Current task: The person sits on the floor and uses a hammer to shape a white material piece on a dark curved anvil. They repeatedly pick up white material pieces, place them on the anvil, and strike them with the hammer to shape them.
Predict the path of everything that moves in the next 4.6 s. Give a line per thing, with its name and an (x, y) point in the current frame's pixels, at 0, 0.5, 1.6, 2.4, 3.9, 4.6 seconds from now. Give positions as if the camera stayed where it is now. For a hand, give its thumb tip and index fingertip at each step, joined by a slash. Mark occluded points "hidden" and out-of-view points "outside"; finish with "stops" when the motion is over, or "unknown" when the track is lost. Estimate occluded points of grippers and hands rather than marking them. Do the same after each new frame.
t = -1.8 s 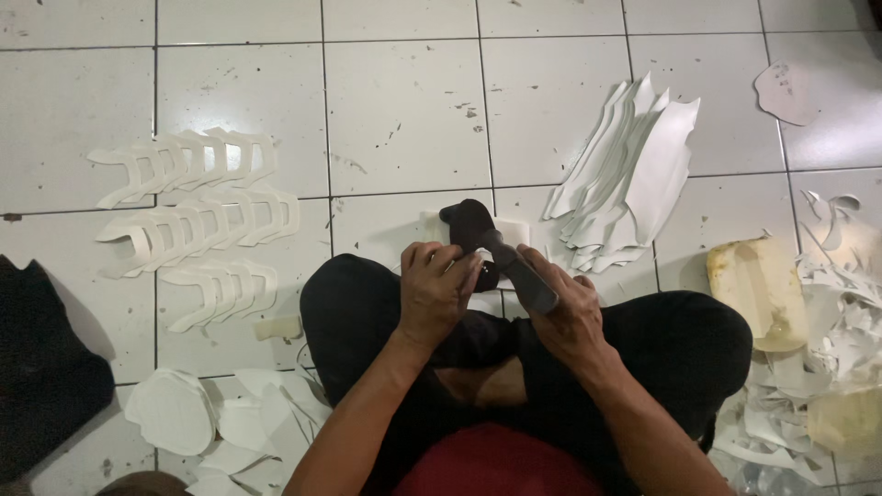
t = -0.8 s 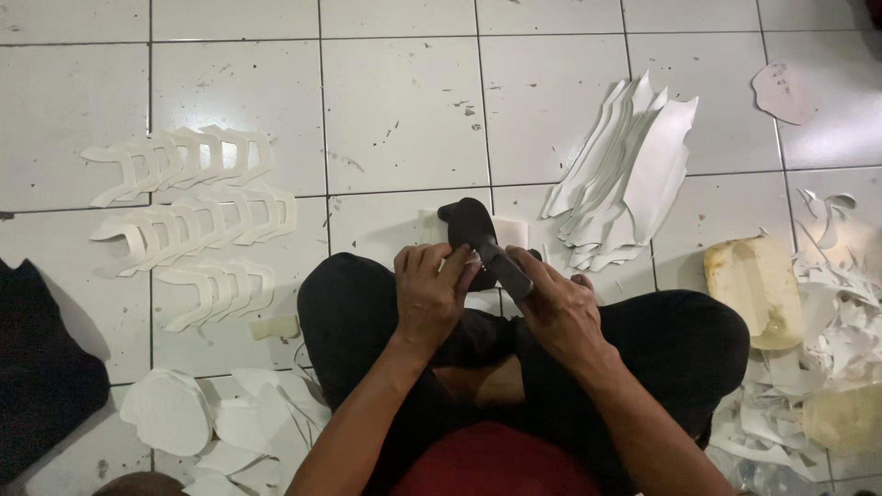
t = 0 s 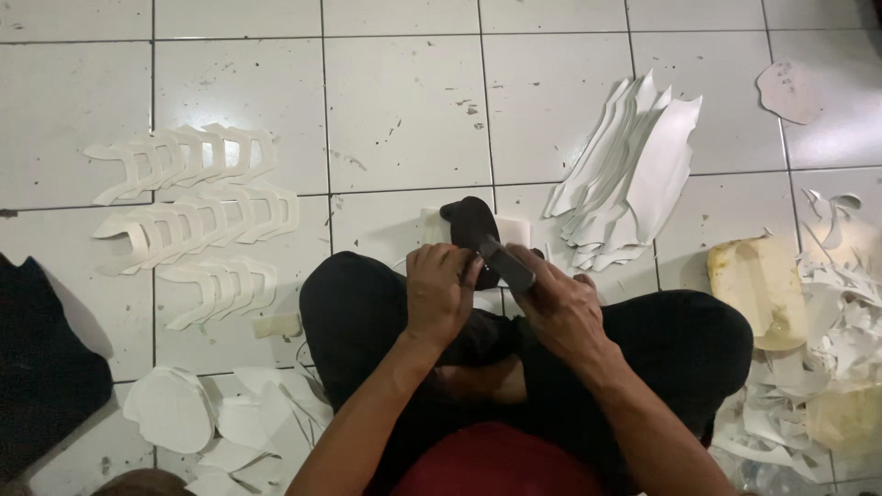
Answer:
white U-shaped material piece: (475, 256) (481, 245) (481, 244) (486, 241) (481, 247) (476, 254)
left hand: (482, 259)/(473, 262) (484, 248)/(480, 241) (488, 254)/(476, 248) stops
right hand: (515, 290)/(508, 247) (525, 280)/(516, 237) (523, 277)/(517, 235) (532, 270)/(524, 229) (522, 277)/(517, 237) (511, 282)/(505, 240)

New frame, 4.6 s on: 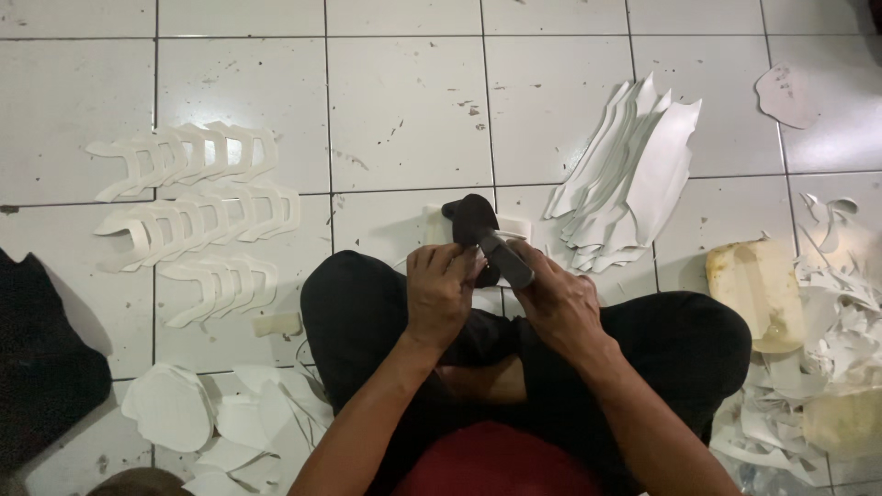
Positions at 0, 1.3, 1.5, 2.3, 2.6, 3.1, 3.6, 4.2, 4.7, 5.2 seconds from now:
dark metal hammer: (510, 262) (521, 253) (526, 257) (523, 272) (505, 273) (500, 276) (490, 284) (563, 268) (617, 275) (570, 280)
white U-shaped material piece: (478, 254) (483, 242) (483, 240) (482, 244) (488, 229) (489, 229) (485, 235) (482, 244) (547, 327) (474, 263)
left hand: (486, 262)/(476, 253) (487, 253)/(478, 250) (488, 251)/(472, 253) (480, 261)/(470, 266) (479, 260)/(467, 267) (478, 265)/(462, 268) (472, 271)/(459, 275) (477, 267)/(469, 260) (533, 325)/(533, 317) (456, 265)/(466, 256)
right hand: (513, 282)/(507, 240) (523, 271)/(516, 230) (526, 269)/(523, 231) (528, 270)/(531, 230) (517, 291)/(506, 249) (516, 300)/(502, 255) (506, 300)/(492, 264) (549, 282)/(551, 290) (597, 287)/(598, 279) (561, 296)/(550, 284)

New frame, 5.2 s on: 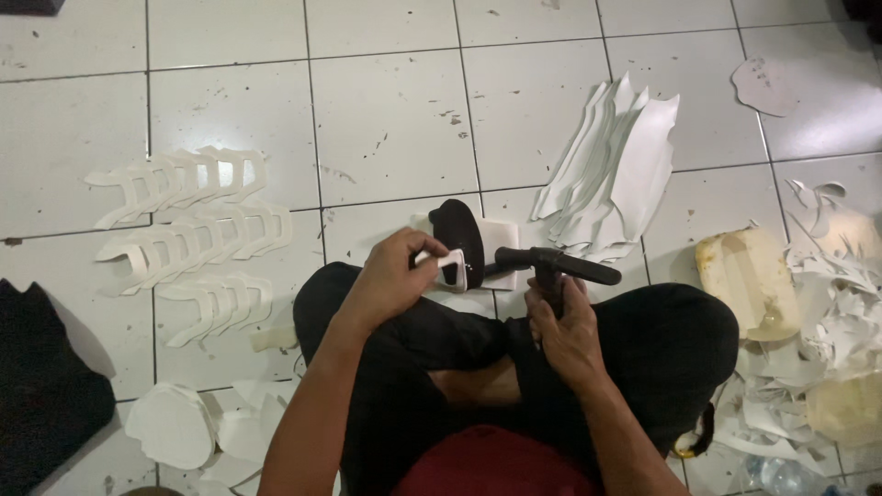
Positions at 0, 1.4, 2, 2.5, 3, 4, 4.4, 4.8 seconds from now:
dark metal hammer: (551, 277) (506, 261) (511, 247) (556, 226) (539, 246) stops
white U-shaped material piece: (452, 265) (451, 247) (453, 248) (467, 262) (487, 299) (485, 319) (485, 320) (486, 327)
left hand: (435, 267)/(445, 259) (461, 270)/(457, 256) (490, 300)/(458, 257) (450, 288)/(454, 277) (470, 300)/(476, 302) (473, 331)/(464, 313) (481, 333)/(473, 313) (494, 327)/(490, 322)
right hand: (541, 293)/(532, 282) (505, 272)/(507, 257) (493, 268)/(512, 266) (545, 224)/(549, 233) (571, 218)/(555, 220) (509, 325)/(499, 313) (510, 316)/(502, 318) (493, 333)/(488, 330)

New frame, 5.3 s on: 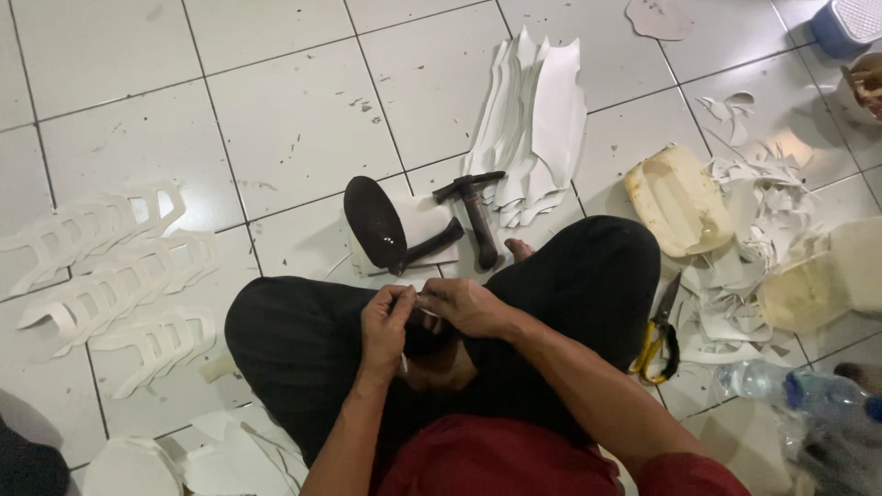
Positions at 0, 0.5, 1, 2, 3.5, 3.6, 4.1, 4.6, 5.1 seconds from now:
white U-shaped material piece: (416, 296) (421, 301) (288, 228) (342, 151) stops
white U-shaped material piece: (172, 204) (172, 204) (172, 204) (172, 204) (202, 187) (223, 183) (264, 188) stops
white U-shaped material piece: hidden hidden hidden hidden (181, 183) (203, 180) (247, 186) stops
left hand: (410, 289)/(415, 297) (414, 291)/(415, 298) (271, 212)/(285, 215) (323, 222)/(314, 217) (228, 201)/(208, 201) (249, 203)/(231, 201) (276, 218)/(277, 218) (286, 219)/(284, 209) (289, 227)/(284, 214)
right hand: (423, 303)/(418, 307) (434, 303)/(433, 313) (431, 289)/(434, 287) (428, 289)/(432, 293) (419, 283)/(425, 291) (418, 283)/(428, 291) (420, 283)/(430, 293) (426, 285)/(433, 294) (418, 286)/(424, 295)

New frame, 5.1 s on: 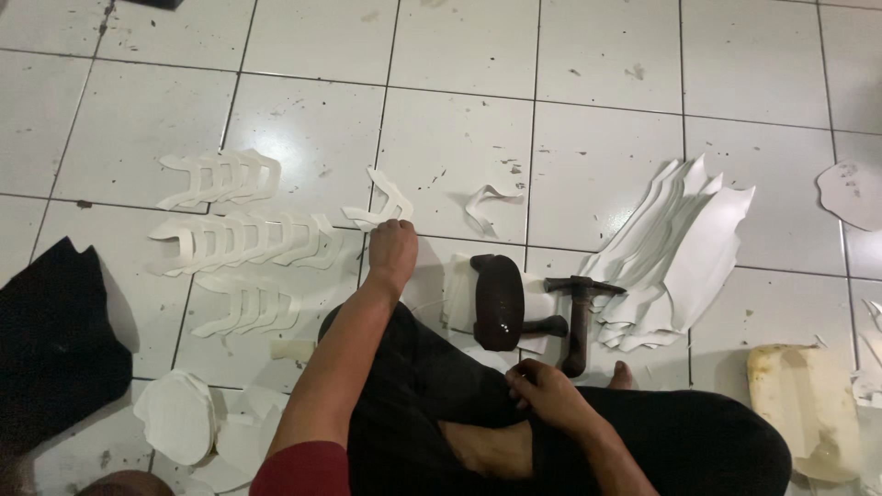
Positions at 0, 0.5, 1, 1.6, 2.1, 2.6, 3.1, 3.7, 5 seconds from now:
dark metal hammer: (580, 316) (580, 316) (580, 316) (581, 314) (592, 297) (548, 334) (547, 323) stops
white U-shaped material piece: (397, 203) (399, 204) (419, 220) (463, 338) (499, 314) (507, 310) (505, 309) (509, 307) (505, 325)
left hand: (401, 249)/(402, 235) (406, 237)/(414, 226) (428, 253)/(429, 246) (442, 311)/(445, 296) (490, 319)/(491, 306) (501, 314)/(500, 309) (503, 316)/(510, 307) (492, 317)/(506, 304) (511, 307)/(505, 308)
right hand: (508, 376)/(508, 386) (511, 374)/(510, 383) (517, 381)/(512, 382) (572, 317)/(598, 317) (581, 318)/(597, 307) (549, 361)/(563, 318) (542, 347)/(557, 305) (547, 346)/(553, 298) (544, 345)/(554, 298)

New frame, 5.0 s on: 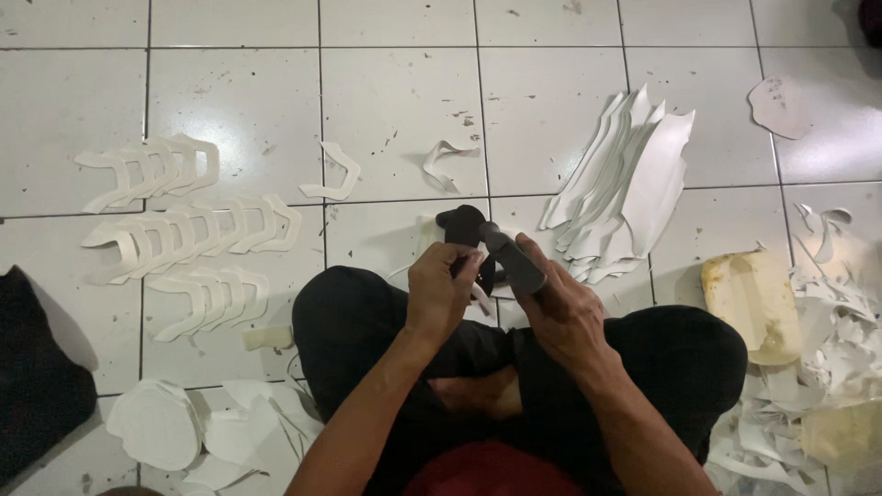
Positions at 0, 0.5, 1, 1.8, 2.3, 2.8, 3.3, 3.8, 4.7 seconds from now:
dark metal hammer: (515, 263) (521, 268) (508, 262) (499, 284) (514, 271) (503, 275) (498, 285) (503, 279) (506, 276)
left hand: (480, 254)/(475, 257) (479, 264)/(473, 263) (475, 268)/(467, 270) (467, 270)/(463, 272) (482, 254)/(474, 258) (478, 265)/(467, 264) (475, 265)/(457, 273) (471, 269)/(463, 266) (475, 264)/(466, 262)
right hand: (516, 284)/(520, 236) (511, 277)/(519, 236) (505, 284)/(509, 238) (504, 304)/(502, 260) (511, 283)/(515, 235) (507, 298)/(506, 251) (508, 312)/(503, 260) (509, 302)/(507, 255) (516, 302)/(514, 255)

